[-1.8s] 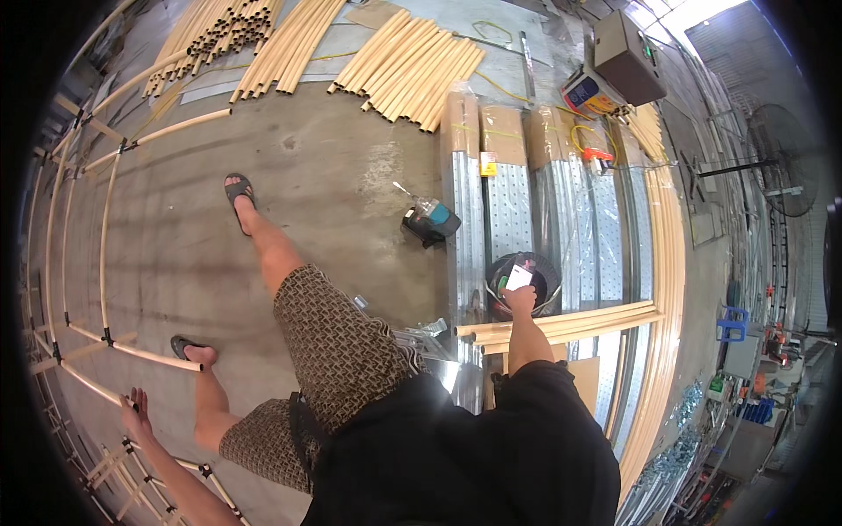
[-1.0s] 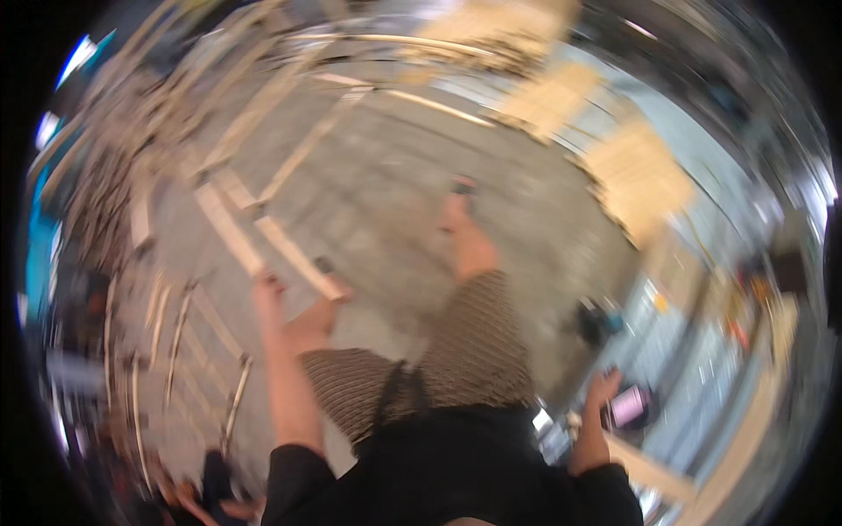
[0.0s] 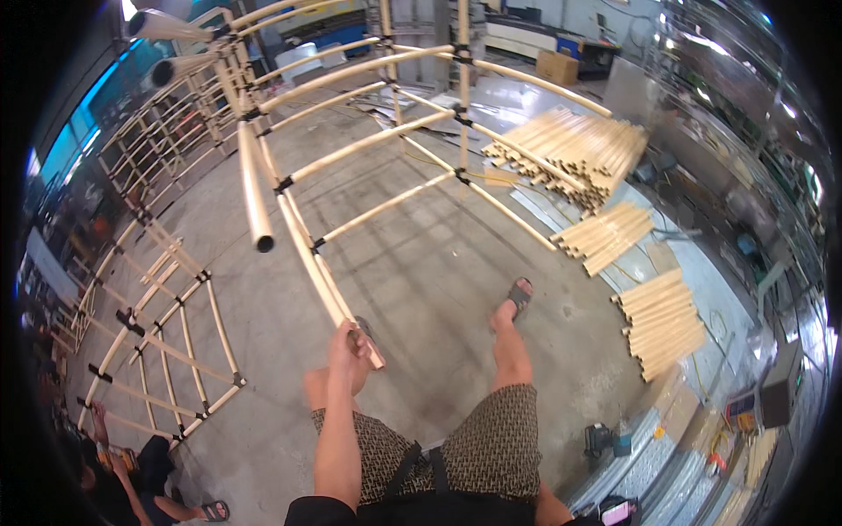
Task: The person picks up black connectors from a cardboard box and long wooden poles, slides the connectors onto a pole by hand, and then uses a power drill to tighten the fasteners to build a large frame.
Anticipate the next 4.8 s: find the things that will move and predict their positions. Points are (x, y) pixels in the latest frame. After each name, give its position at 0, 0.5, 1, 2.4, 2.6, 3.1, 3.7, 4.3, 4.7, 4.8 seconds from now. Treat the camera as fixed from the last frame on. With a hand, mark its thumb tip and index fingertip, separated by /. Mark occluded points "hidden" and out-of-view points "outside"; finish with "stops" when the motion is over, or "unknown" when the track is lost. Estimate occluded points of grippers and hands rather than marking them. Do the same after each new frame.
left hand: (347, 320)/(354, 328) (354, 290)/(350, 289) (352, 281)/(357, 293) (356, 286)/(359, 294) (349, 288)/(351, 296) (327, 273)/(326, 281) (337, 257)/(338, 263) (336, 261)/(337, 260) (320, 285)/(326, 282) (343, 281)/(348, 281)
right hand: (532, 470)/(530, 470) (520, 435)/(518, 435) (513, 432)/(511, 432) (520, 450)/(518, 450) (520, 463)/(518, 461) (504, 485)/(503, 487) (501, 506)/(500, 507) (560, 525)/(570, 521) outside outside

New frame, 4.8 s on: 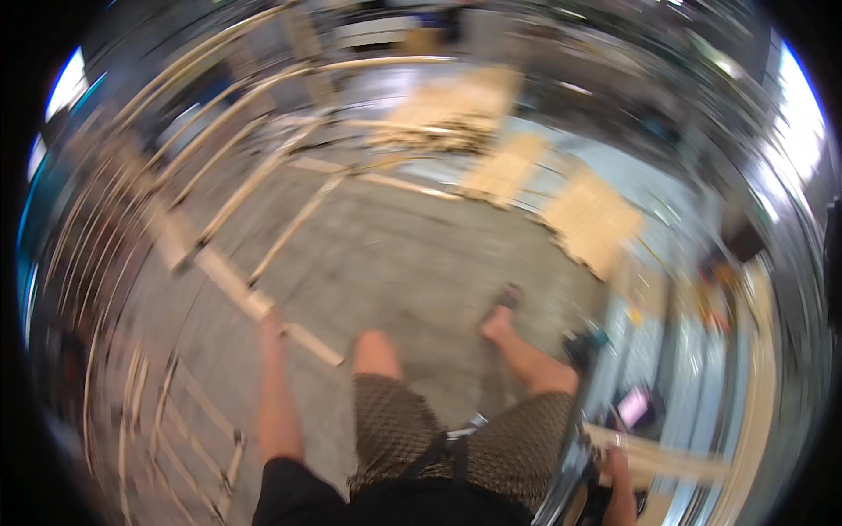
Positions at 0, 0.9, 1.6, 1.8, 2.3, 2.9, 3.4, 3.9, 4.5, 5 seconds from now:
long beige pole: (664, 459) hidden (450, 127) (451, 140) (346, 285) (470, 315) (402, 265) (420, 296) (486, 308) (434, 282)
left hand: (270, 315)/(275, 313) (315, 323)/(284, 319) (496, 325)/(495, 323) (475, 329)/(475, 335) (385, 271)/(387, 269) (474, 232)/(456, 264) (438, 282)/(432, 296) (448, 309)/(446, 331) (501, 315)/(498, 314) (463, 282)/(455, 309)
right hand: (593, 456)/(601, 451) (604, 435)/(608, 417) (500, 403)/(501, 393) (478, 404)/(477, 396) (438, 415)/(439, 411) (429, 415)/(431, 411) (438, 444)/(443, 434) (432, 452)/(433, 442) (422, 456)/(421, 442) (424, 460)/(426, 451)

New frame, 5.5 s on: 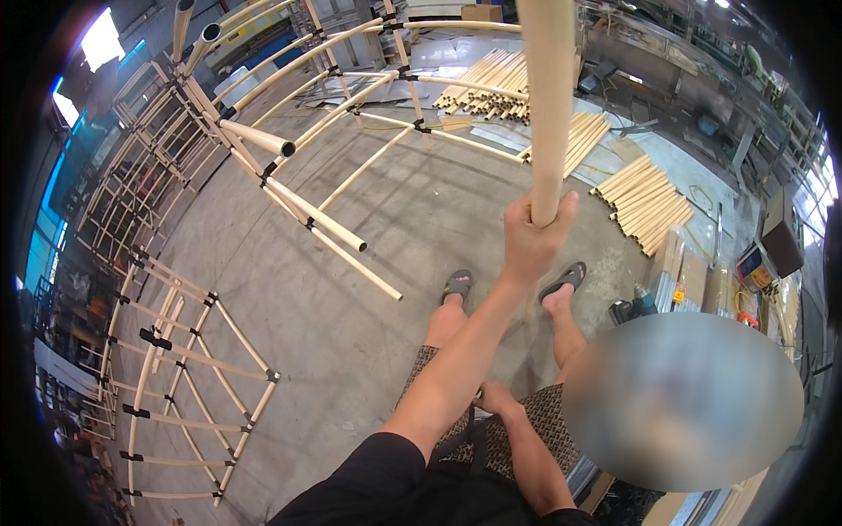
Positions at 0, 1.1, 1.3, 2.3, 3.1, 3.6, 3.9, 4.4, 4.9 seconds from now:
long beige pole: (546, 191) (384, 324) (379, 342) (396, 389) (452, 307) (559, 263) (584, 266) (577, 336) (550, 405)
left hand: (571, 197)/(561, 219) (471, 315)/(468, 315) (465, 326)/(464, 325) (488, 339)/(487, 339) (505, 299)/(497, 299) (576, 240)/(569, 235) (613, 255)/(607, 247) (568, 377)/(562, 367) (536, 441)/(530, 429)
right hand: (473, 402)/(475, 393) (464, 403)/(469, 393) (463, 403)/(467, 394) (471, 401)/(476, 394) (495, 381)/(497, 379) (602, 331)/(605, 335) (614, 444)/(616, 444) outside outside

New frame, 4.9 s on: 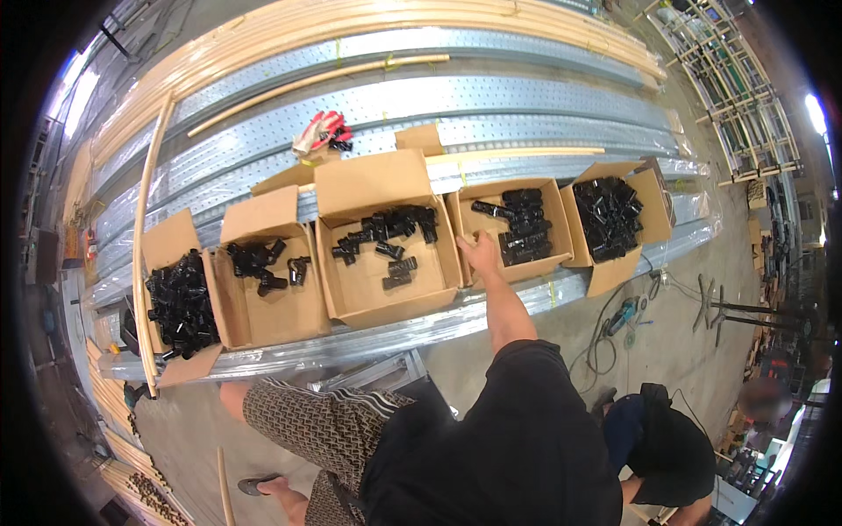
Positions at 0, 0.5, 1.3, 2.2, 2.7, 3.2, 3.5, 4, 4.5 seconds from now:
long beige pole: (226, 497) outside outside hidden outside (236, 501) (237, 491) (236, 474) (264, 519)
black pipe connector: hidden (513, 244) (520, 226) (239, 343) (301, 446) (261, 472) (217, 338) (224, 291) (216, 267)
left hand: (250, 469)/(253, 468) (262, 523)/(266, 519) outside unknown
right hand: (459, 240)/(470, 240) (505, 245)/(505, 234) (516, 228)/(516, 222) (231, 295)/(229, 297) (276, 409)/(278, 411) (267, 460)/(250, 455) (224, 334)/(224, 325) (227, 294)/(225, 284) (224, 267)/(220, 258)

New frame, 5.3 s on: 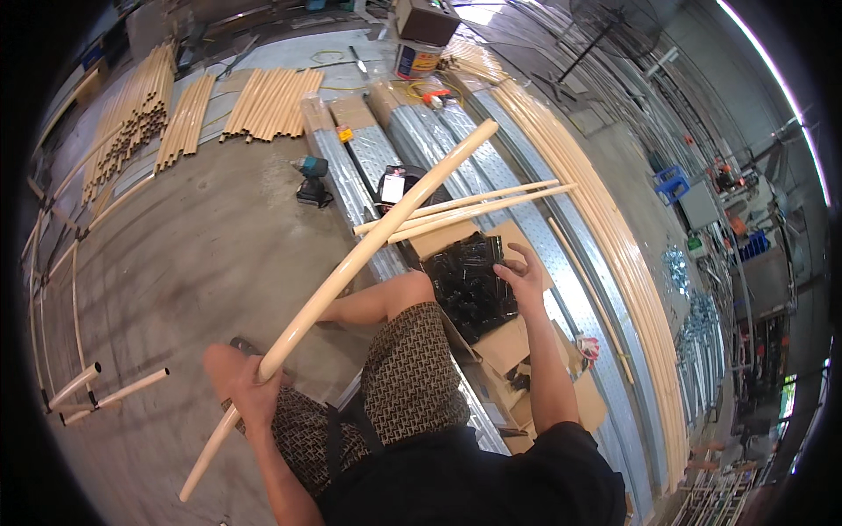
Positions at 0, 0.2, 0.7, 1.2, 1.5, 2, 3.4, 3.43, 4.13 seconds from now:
long beige pole: (322, 299) (323, 306) (327, 313) (328, 314) (336, 312) (334, 310) (344, 316) (344, 316) (336, 339)
black pipe connector: (497, 259) (499, 259) (502, 262) (503, 248) (534, 204) (525, 183) (545, 188) (547, 189) (518, 217)
left hand: (275, 365)/(269, 363) (278, 363)/(272, 362) (280, 364)/(274, 362) (279, 370)/(271, 364) (277, 376)/(269, 367) (279, 375)/(271, 372) (283, 381)/(273, 374) (283, 381)/(273, 374) (290, 380)/(279, 377)
right hand: (496, 269)/(503, 247) (502, 276)/(505, 252) (508, 278)/(504, 259) (511, 256)/(511, 246) (537, 201)/(541, 194) (538, 175)/(535, 169) (561, 179)/(549, 174) (562, 178)/(550, 173) (503, 220)/(515, 208)

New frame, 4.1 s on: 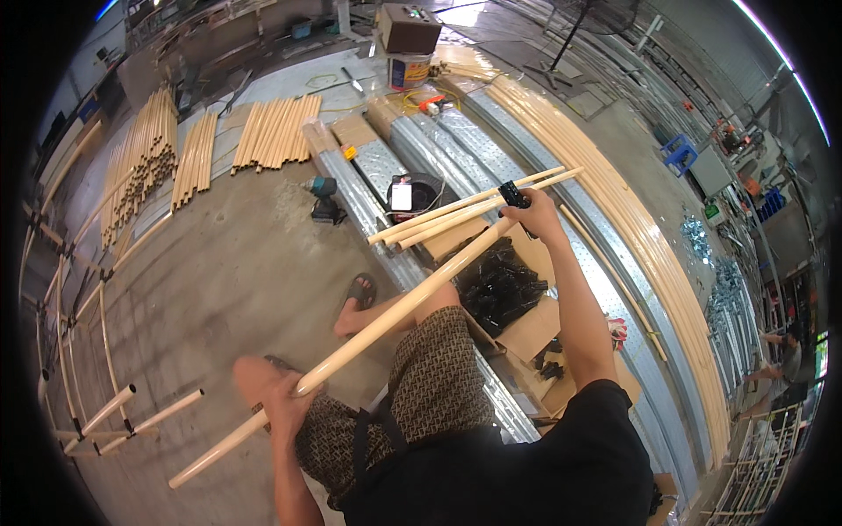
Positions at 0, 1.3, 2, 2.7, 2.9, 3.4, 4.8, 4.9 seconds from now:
long beige pole: (358, 343) (363, 355) stops
black pipe connector: (518, 205) (346, 365) (339, 375) (341, 373) (342, 370) stops
black pipe connector: hidden hidden hidden hidden hidden (495, 320) (517, 266) (515, 265)
left hand: (317, 386)/(307, 384) (318, 391)/(306, 390) (313, 404)/(304, 393) (340, 394)/(332, 374) (339, 392)/(331, 372) (339, 391)/(330, 373) (343, 391)/(338, 373) (345, 389)/(340, 372)
right hand: (503, 210)/(515, 197) (480, 298)/(483, 292) (493, 284)/(491, 281) (493, 307)/(494, 303) (474, 322)/(479, 319) (490, 312)/(495, 310) (509, 263)/(511, 265) (507, 266)/(512, 261)

